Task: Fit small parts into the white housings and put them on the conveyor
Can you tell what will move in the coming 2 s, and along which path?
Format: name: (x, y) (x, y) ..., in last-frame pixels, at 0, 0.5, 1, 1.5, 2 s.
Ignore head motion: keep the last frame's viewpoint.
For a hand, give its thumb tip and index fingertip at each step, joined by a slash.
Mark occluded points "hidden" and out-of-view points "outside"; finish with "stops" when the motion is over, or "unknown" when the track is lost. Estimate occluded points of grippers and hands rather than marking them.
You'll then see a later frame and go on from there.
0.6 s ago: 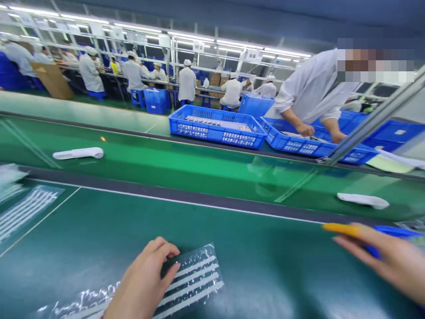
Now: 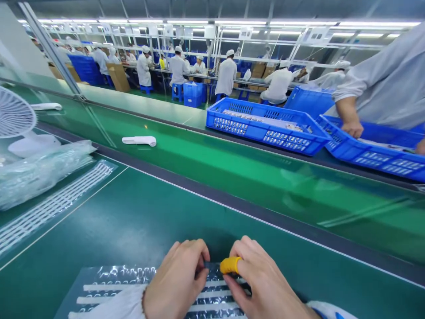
left hand: (197, 268)/(205, 264) (195, 263)/(205, 265) (202, 266)/(212, 266) stops
right hand: (230, 271)/(225, 278) (229, 272)/(224, 277) (226, 259)/(219, 267) (227, 260)/(220, 271) (228, 257)/(222, 270)

